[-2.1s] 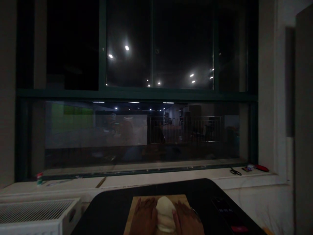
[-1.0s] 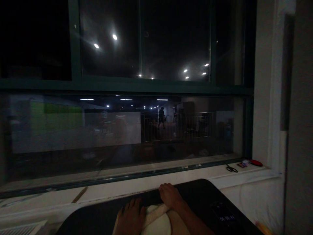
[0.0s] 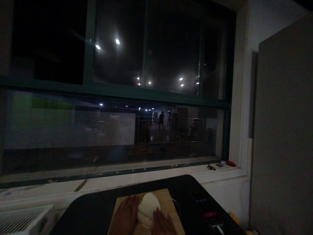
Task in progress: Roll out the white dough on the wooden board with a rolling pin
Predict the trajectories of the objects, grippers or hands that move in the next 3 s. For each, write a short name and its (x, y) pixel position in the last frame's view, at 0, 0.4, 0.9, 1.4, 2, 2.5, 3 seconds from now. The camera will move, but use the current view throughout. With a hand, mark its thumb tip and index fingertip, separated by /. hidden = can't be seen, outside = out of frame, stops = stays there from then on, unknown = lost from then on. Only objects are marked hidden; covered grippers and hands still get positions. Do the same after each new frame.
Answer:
wooden rolling pin: (145, 219) (147, 211) (148, 210) (149, 217) (148, 226) (150, 220) (151, 215)
left hand: (133, 212)/(138, 199) (135, 211)/(139, 201) (136, 206)/(138, 197) (136, 220)/(138, 206) unknown
right hand: (155, 223)/(151, 214) (158, 194)/(155, 190) (156, 194)/(153, 187) (161, 205)/(160, 199) (166, 216)/(161, 212) unknown

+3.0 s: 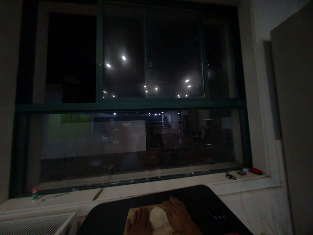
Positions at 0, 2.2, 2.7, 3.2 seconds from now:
wooden rolling pin: (163, 231) hidden (161, 222) (161, 220)

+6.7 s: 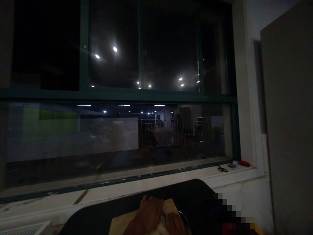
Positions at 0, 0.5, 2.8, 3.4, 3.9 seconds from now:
wooden rolling pin: (162, 228) (159, 234) (155, 214) outside outside
left hand: (161, 209)/(165, 201) (154, 221)/(159, 208) (152, 195)/(152, 199) (133, 234)/(138, 219) outside

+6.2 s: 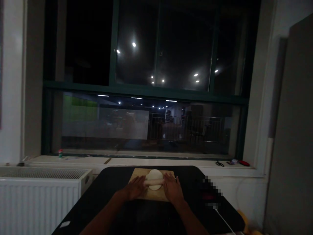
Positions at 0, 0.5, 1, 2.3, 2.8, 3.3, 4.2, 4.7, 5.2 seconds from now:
wooden rolling pin: (154, 182) (155, 181) (152, 176) (154, 178) (151, 184) (155, 179) (153, 168) stops
right hand: (165, 180)/(163, 174) (160, 183)/(158, 176) (159, 169)/(158, 171) (165, 175)/(162, 172) (163, 176)/(161, 177) (163, 171)/(160, 173) (158, 158)/(160, 164) (158, 157)/(160, 161) (161, 163)/(160, 166)

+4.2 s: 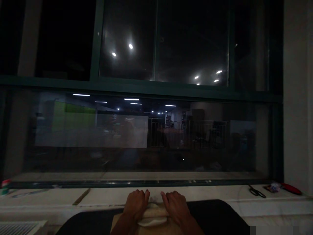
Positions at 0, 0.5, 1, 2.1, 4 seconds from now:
wooden rolling pin: (155, 212) (153, 208) (155, 213) outside (151, 212)
left hand: (146, 196)/(147, 195) (149, 190)/(144, 195) (144, 196)/(143, 199) outside (139, 202)/(140, 198)
right hand: (163, 193)/(166, 201) (162, 187)/(165, 192) (168, 200)/(166, 204) outside (164, 198)/(164, 200)

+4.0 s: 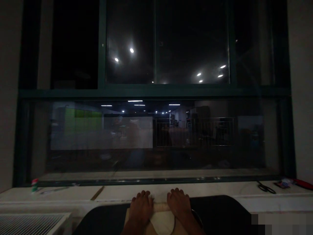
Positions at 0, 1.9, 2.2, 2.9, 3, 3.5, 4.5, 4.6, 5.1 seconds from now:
wooden rolling pin: (160, 207) (187, 196) (184, 209) (188, 221) (173, 227) outside outside outside outside
white dough: (163, 221) hidden outside outside outside outside stops
wooden board: (159, 225) hidden outside outside outside stops
right hand: (171, 193)/(171, 196) (194, 212)/(188, 219) (189, 226)/(190, 232) outside outside (189, 234)/(184, 231) outside outside outside

